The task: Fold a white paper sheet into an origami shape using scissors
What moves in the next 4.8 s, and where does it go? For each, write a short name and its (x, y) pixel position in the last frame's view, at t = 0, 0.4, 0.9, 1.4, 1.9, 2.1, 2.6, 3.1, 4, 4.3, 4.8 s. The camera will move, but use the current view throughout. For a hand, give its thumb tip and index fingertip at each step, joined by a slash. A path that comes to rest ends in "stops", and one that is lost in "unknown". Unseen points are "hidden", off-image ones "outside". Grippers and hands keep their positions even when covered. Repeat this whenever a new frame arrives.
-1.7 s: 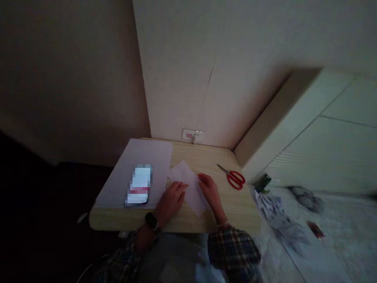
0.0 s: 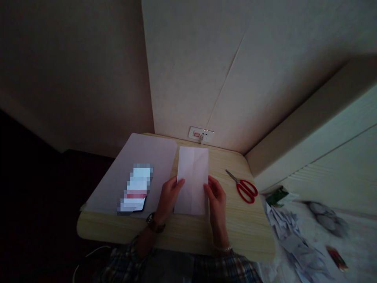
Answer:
creased white paper sheet: (192, 181) (194, 185) (191, 186) (194, 186) (190, 188) (190, 187) (194, 193) (195, 193) stops
left hand: (187, 179)/(186, 185) (189, 184)/(189, 186) (187, 183)/(185, 183) (187, 186)/(187, 184) (181, 182)/(181, 190) (180, 181)/(179, 192) (187, 186)/(187, 191) (183, 184)/(185, 181) stops
right hand: (205, 184)/(205, 177) (207, 188)/(207, 179) (207, 189)/(208, 178) (206, 188)/(205, 179) (200, 190)/(197, 183) (200, 191)/(199, 180) (204, 190)/(204, 178) (206, 192)/(212, 180) (210, 191)/(216, 179) stops

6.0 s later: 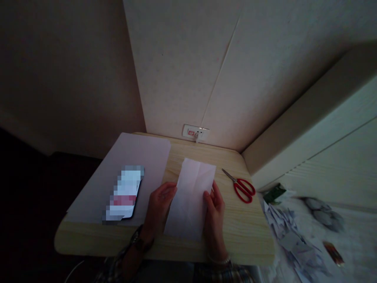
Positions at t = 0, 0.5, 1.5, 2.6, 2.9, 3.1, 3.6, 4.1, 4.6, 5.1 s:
creased white paper sheet: (190, 198) (185, 195) (217, 181) (188, 191) (189, 193) (192, 195) (189, 202) (187, 206) (183, 210) (189, 209)
left hand: (178, 187)/(179, 187) (171, 183)/(169, 176) (183, 195)/(182, 196) (177, 187)/(179, 188) (177, 190)/(178, 185) (181, 195)/(182, 190) (176, 187)/(179, 179) (177, 182)/(182, 182) (174, 181)/(180, 180) (183, 189)/(185, 186)
right hand: (206, 191)/(211, 179) (208, 191)/(212, 177) (218, 196)/(212, 207) (202, 194)/(204, 179) (203, 194)/(204, 180) (206, 187)/(207, 175) (205, 184)/(203, 173) (201, 187)/(199, 173) (188, 201)/(179, 185) (209, 191)/(199, 174)

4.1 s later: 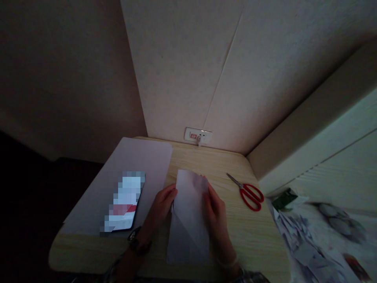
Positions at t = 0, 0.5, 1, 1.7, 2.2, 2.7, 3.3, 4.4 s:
creased white paper sheet: (190, 215) (186, 221) (192, 219) (188, 214) (190, 215) (190, 217) (191, 217) (190, 224)
left hand: (179, 189)/(184, 189) (176, 188)/(182, 187) (186, 197)/(187, 193) (186, 198)/(186, 203) (188, 201)/(191, 206) (189, 201)/(192, 201) (189, 202)/(188, 206) (188, 206)/(191, 209)
right hand: (204, 194)/(202, 179) (191, 211)/(181, 193) (214, 200)/(203, 181) (192, 185)/(199, 192) (190, 185)/(192, 190) (191, 184)/(197, 192) (193, 181)/(196, 188) (197, 179)/(196, 186)

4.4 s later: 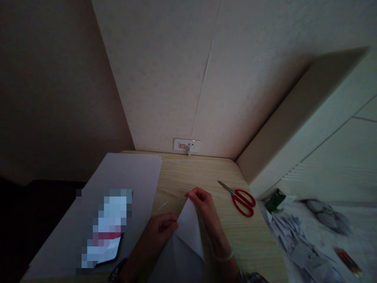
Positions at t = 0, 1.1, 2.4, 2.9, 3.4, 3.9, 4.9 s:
creased white paper sheet: (183, 244) (180, 255) (177, 251) (175, 246) (177, 241) (174, 230) (191, 226)
left hand: (180, 224)/(183, 226) (178, 219)/(180, 216) (173, 213)/(174, 210) (171, 212)/(173, 208) (169, 209)/(170, 207) (164, 206)/(166, 203) (166, 212)/(165, 196)
right hand: (187, 193)/(187, 200) (186, 198)/(191, 205) (188, 205)/(188, 215) (186, 211)/(187, 224) (191, 212)/(189, 223) (191, 214)/(190, 224) (199, 206)/(196, 213)

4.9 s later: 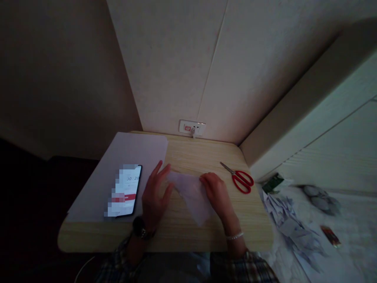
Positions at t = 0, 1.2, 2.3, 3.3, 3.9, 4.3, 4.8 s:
creased white paper sheet: (193, 194) (191, 186) (183, 200) (186, 220) (187, 204) (185, 189) (184, 181)
left hand: (173, 181)/(171, 169) (185, 188)/(186, 183) (179, 182)/(180, 191) (179, 190)/(188, 198) (175, 187)/(178, 188) (170, 184)/(177, 180) (181, 203)/(179, 198)
right hand: (201, 179)/(198, 185) (209, 179)/(209, 177) (215, 191)/(204, 187) (216, 202)/(195, 201) (215, 194)/(221, 170) (196, 203)/(196, 213) (201, 198)/(200, 207)

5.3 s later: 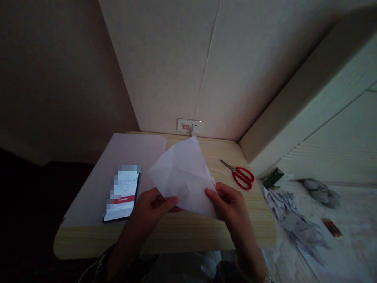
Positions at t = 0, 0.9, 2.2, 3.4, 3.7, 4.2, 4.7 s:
creased white paper sheet: (184, 178) (193, 175) (188, 192) (198, 204) (201, 205) (198, 207) (196, 203)
left hand: (182, 197)/(178, 199) (168, 181)/(161, 181) (173, 189)/(179, 184) (179, 187)/(183, 184) (181, 190)/(188, 184) (172, 184)/(181, 178) (167, 186)/(177, 180)
right hand: (205, 190)/(211, 203) (199, 193)/(196, 200) (213, 170)/(202, 175) (208, 188)/(226, 172) (212, 188)/(232, 174) (208, 205)/(235, 182) (206, 201)/(211, 198)

